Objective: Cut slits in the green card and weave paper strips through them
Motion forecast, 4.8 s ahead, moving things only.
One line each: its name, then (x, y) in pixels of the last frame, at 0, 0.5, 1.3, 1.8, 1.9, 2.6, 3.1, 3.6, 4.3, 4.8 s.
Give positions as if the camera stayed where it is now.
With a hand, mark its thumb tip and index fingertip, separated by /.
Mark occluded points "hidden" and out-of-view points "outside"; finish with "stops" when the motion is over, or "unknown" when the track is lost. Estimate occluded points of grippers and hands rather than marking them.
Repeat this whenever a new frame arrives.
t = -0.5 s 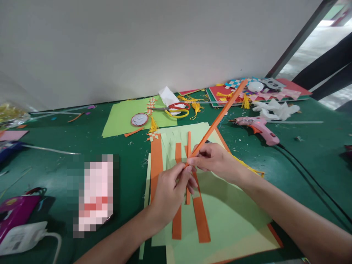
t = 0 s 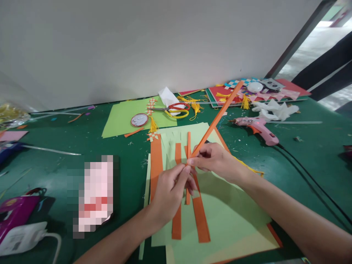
narrow folded orange paper strip: (212, 126) (207, 135) (204, 140) (198, 149) (198, 149) (194, 154) (192, 161) (189, 166) (186, 170) (186, 172)
right hand: (185, 160)/(202, 167) (190, 158)/(204, 163) (192, 155)/(210, 161) (187, 164)/(191, 169) (188, 164)/(191, 169) (190, 159)/(192, 163) (192, 158)/(201, 165) (189, 166)/(191, 169) stops

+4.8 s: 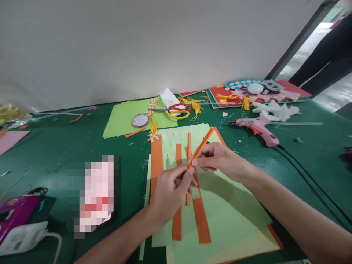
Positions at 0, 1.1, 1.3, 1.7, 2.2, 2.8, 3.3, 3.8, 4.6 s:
narrow folded orange paper strip: (186, 172) (184, 178) (183, 183) (183, 183) (182, 184) (181, 185) (180, 185) (179, 184) (179, 179)
left hand: (193, 169)/(195, 187) (192, 170)/(196, 185) (193, 168)/(195, 185) (193, 169)/(195, 185) (193, 168)/(194, 186) (194, 169)/(195, 184) (192, 168)/(195, 181) (190, 168)/(196, 177) (193, 168)/(196, 181)
right hand: (191, 165)/(193, 169) (193, 158)/(203, 165) (190, 165)/(193, 168) (189, 164)/(191, 170) (191, 165)/(198, 166) (189, 166)/(194, 167) (189, 165)/(193, 168) (188, 165)/(192, 170) (189, 165)/(194, 167)

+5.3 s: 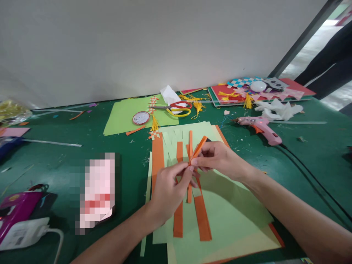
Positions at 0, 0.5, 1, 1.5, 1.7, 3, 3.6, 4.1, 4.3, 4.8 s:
narrow folded orange paper strip: (181, 178) (181, 186) (180, 187) (179, 189) (179, 189) (174, 194) (175, 197) stops
right hand: (190, 164)/(197, 168) (192, 164)/(195, 168) (193, 160)/(196, 165) (194, 157)/(200, 163) (194, 157)/(201, 163) (195, 159)/(196, 163) (198, 166)/(198, 170) (204, 159)/(205, 159) (204, 148)/(207, 151) (194, 157)/(206, 162)

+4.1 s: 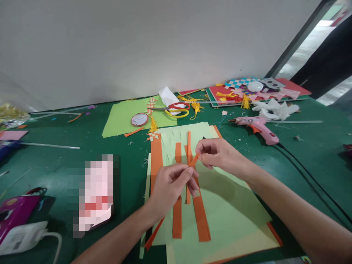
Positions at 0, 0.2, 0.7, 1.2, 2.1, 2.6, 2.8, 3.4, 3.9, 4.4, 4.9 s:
narrow folded orange paper strip: (172, 199) (172, 199) (172, 199) (189, 202) (216, 185) (220, 189) (222, 190) (214, 186) (199, 173) (187, 161) (170, 149)
left hand: (194, 168)/(198, 182) (192, 167)/(198, 182) (195, 166)/(198, 180) (190, 162)/(195, 170) (193, 164)/(190, 160) (190, 162)/(187, 173) (191, 164)/(190, 174) (177, 151)/(178, 164) (182, 153)/(180, 166) (181, 153)/(179, 165) (176, 149)/(177, 162)
right hand: (202, 159)/(202, 160) (202, 149)/(204, 152) (192, 158)/(204, 162) (193, 146)/(197, 155) (190, 161)/(196, 165) (193, 162)/(195, 165) (193, 164)/(197, 167) (194, 165)/(201, 167) (194, 165)/(200, 167) stops

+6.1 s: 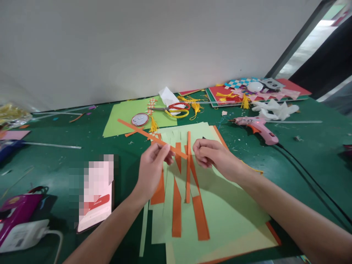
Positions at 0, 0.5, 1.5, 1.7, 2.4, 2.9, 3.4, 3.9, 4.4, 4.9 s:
narrow folded orange paper strip: (153, 139) (192, 160) (184, 159) stops
wide orange paper strip: (197, 197) (197, 197) (197, 197) (197, 197) (197, 197) (196, 198) (198, 205) (199, 203) (197, 203) (205, 199)
left hand: (171, 145)/(171, 157) (191, 163)/(188, 173) (179, 162)/(186, 162) (180, 165)/(189, 167) (189, 172)/(194, 170) (199, 186)/(196, 177) (197, 180)/(195, 176) (196, 180)/(194, 176) (199, 184)/(195, 179) (196, 182)/(195, 178)
right hand: (196, 155)/(201, 157) (189, 150)/(197, 160) (208, 159)/(198, 165) unknown

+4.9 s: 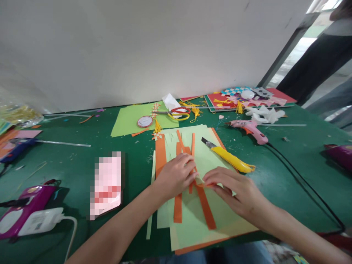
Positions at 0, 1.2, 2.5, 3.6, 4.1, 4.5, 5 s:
wide orange paper strip: (205, 185) (210, 155) (180, 178) (178, 182) (177, 185) stops
left hand: (196, 172)/(195, 170) (193, 171)/(202, 166) (192, 153)/(196, 167) (197, 158)/(198, 167) (196, 157)/(198, 164) (193, 156)/(195, 167) (193, 156)/(195, 168)
right hand: (213, 184)/(205, 189) (209, 115)/(217, 127) (189, 152)/(192, 156) (186, 153)/(190, 157) (186, 151)/(192, 156) (187, 149)/(190, 154) (186, 150)/(192, 157)

